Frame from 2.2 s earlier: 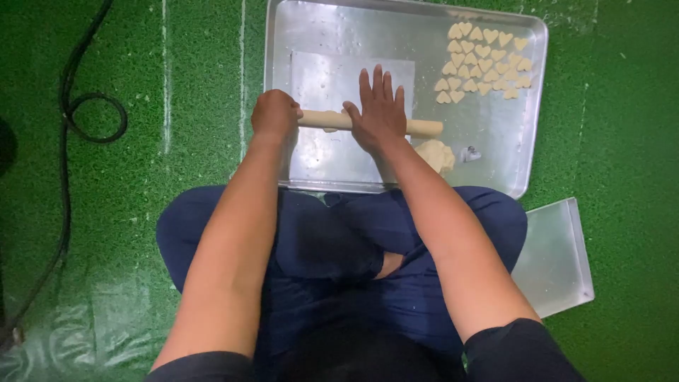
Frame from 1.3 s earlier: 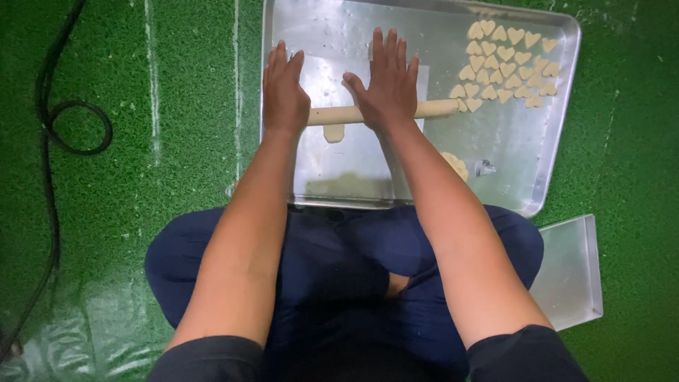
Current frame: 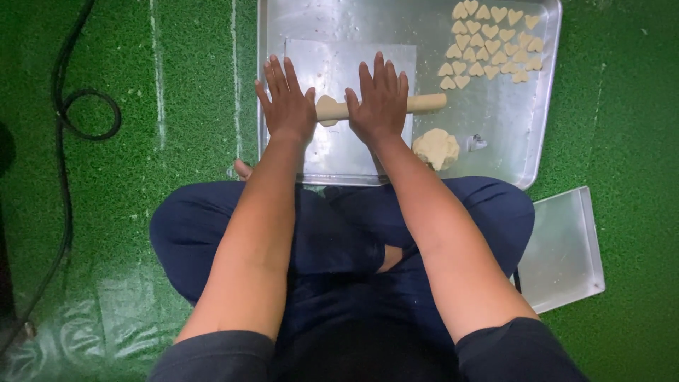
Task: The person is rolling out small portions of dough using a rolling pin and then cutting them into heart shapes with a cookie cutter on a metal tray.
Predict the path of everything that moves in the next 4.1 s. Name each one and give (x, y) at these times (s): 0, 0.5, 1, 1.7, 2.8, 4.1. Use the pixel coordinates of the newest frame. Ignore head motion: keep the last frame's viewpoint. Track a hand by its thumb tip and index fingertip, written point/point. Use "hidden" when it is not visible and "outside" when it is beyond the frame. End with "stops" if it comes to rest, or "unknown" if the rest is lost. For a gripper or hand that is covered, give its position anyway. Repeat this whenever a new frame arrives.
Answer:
wooden rolling pin: (359, 109) (358, 111) (357, 114) (356, 125) (358, 103) (356, 112)
left hand: (308, 89)/(283, 61) (309, 93)/(283, 66) (309, 99)/(283, 72) (315, 115)/(292, 97) (300, 75)/(272, 46) (308, 88)/(279, 65)
right hand: (349, 91)/(365, 65) (347, 96)/(367, 66) (349, 101)/(365, 70) (347, 124)/(360, 95) (340, 69)/(364, 35) (336, 89)/(363, 66)

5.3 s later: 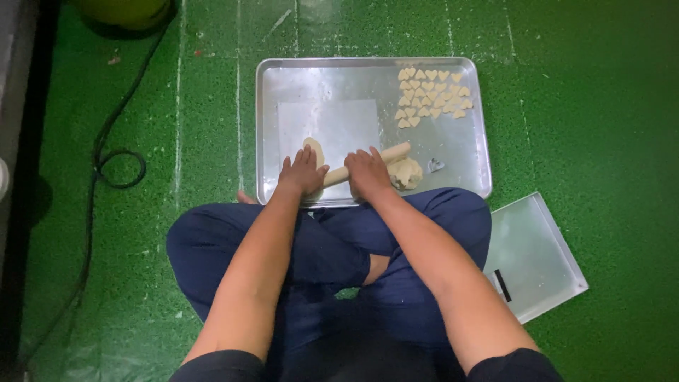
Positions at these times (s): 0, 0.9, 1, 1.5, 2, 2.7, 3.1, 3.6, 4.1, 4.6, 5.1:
wooden rolling pin: (355, 169) (525, 214) (525, 221) (526, 214) stops
metal heart-shaped cookie cutter: (435, 166) (435, 166) (435, 166) (435, 166) (432, 143) (311, 134) stops
left hand: (325, 163)/(312, 152) (334, 164)/(318, 149) (335, 166)/(318, 149) (325, 149)/(305, 131) (278, 126)/(254, 106) (284, 118)/(265, 90) (285, 118)/(266, 89) (287, 118)/(268, 90) (287, 118)/(268, 89) (292, 126)/(276, 99) (308, 167)/(307, 125)
right hand: (350, 174)/(348, 168) (529, 235)/(531, 227) (524, 236)/(530, 232) (453, 164)/(461, 147) (441, 145)/(446, 140) (315, 147)/(313, 136) (313, 146)/(311, 137) (312, 146)/(310, 133) stops

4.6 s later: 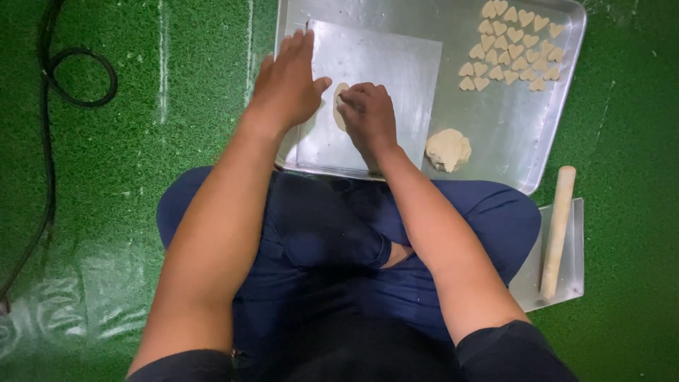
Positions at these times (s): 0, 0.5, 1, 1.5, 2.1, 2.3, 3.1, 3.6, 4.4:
metal heart-shaped cookie cutter: (346, 101) (346, 103) (347, 104) (347, 104) (375, 86) (357, 119) (349, 124) (367, 119) (402, 102)
left hand: (323, 81)/(305, 33) (330, 133)/(340, 74) (328, 133)/(334, 71) (327, 132)/(332, 70) (329, 134)/(333, 70) (329, 133)/(333, 70) (331, 134)/(334, 70) (331, 134)/(335, 69) (327, 102)/(338, 90)
right hand: (342, 110)/(341, 100) (341, 110)/(341, 99) (343, 111)/(343, 101) (345, 109)/(344, 101) (370, 93)/(373, 82) (352, 126)/(354, 110) (350, 140)/(353, 103) (362, 129)/(369, 106) (350, 135)/(362, 122)

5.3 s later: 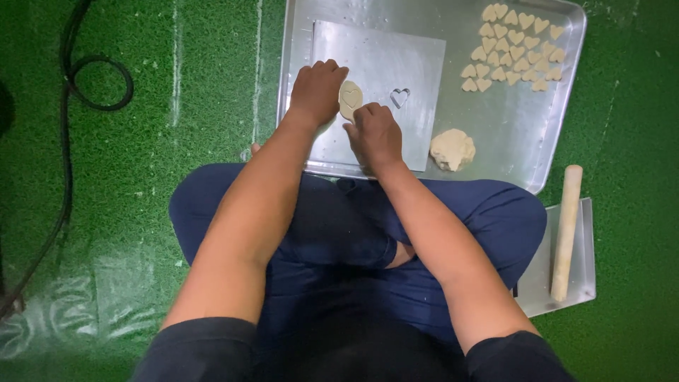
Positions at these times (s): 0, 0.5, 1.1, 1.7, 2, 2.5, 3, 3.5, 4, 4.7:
small flattened dough piece: (350, 101) (353, 93) (410, 52) (502, 96) (499, 102) (461, 129) hidden hidden hidden hidden
left hand: (333, 92)/(342, 73) (329, 94)/(344, 67) (334, 91)/(344, 62) (345, 90)/(347, 68) (344, 93)/(344, 72) (344, 91)/(345, 68) (341, 90)/(341, 71) (337, 83)/(332, 56) stops
right hand: (350, 128)/(357, 122) (366, 99)/(369, 105) (406, 64)/(415, 63) (504, 72)/(496, 95) (498, 94)/(488, 98) (466, 130)/(465, 123) (468, 133)/(469, 137) (376, 99)/(381, 82) (361, 95)/(367, 83) (356, 105)/(366, 83)

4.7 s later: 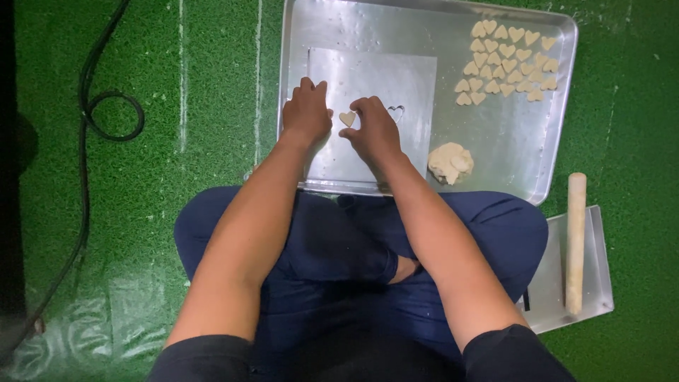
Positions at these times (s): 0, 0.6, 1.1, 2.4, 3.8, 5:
heart-shaped dough cutout: (347, 119) (346, 115) (347, 116) (353, 93) (379, 120) (494, 102)
left hand: (328, 110)/(321, 86) (326, 111)/(322, 86) (325, 113)/(323, 87) (347, 81)/(349, 103) (377, 134)/(377, 104) (368, 143)/(372, 104)
right hand: (345, 131)/(354, 109) (350, 120)/(349, 113) (354, 122)/(352, 103) (363, 94)/(361, 89) (386, 127)/(384, 116) (497, 99)/(495, 96)

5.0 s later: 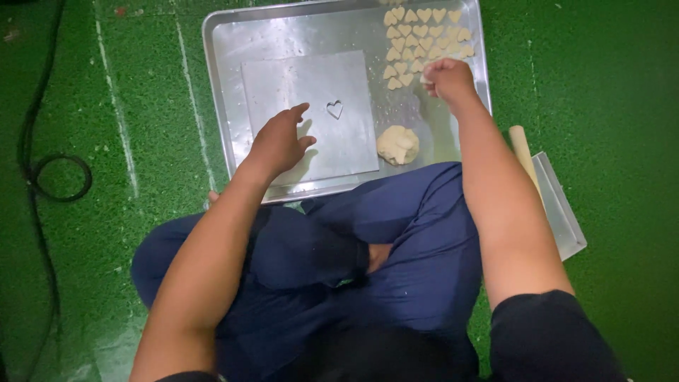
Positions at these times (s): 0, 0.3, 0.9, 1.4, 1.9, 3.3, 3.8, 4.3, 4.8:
left hand: (309, 143)/(304, 107) (309, 145)/(305, 108) (310, 143)/(307, 108) (310, 142)/(307, 107) (311, 142)/(308, 107) (310, 142)/(308, 107) (310, 140)/(308, 105) (309, 136)/(304, 106) (293, 130)/(280, 93)
right hand: (428, 74)/(426, 72) (426, 86)/(429, 75) (431, 75)/(427, 69) (439, 82)/(432, 76) (434, 80)/(430, 79) (430, 79)/(427, 77) (429, 71)/(429, 71) (424, 72)/(427, 71) (393, 150)/(408, 125)

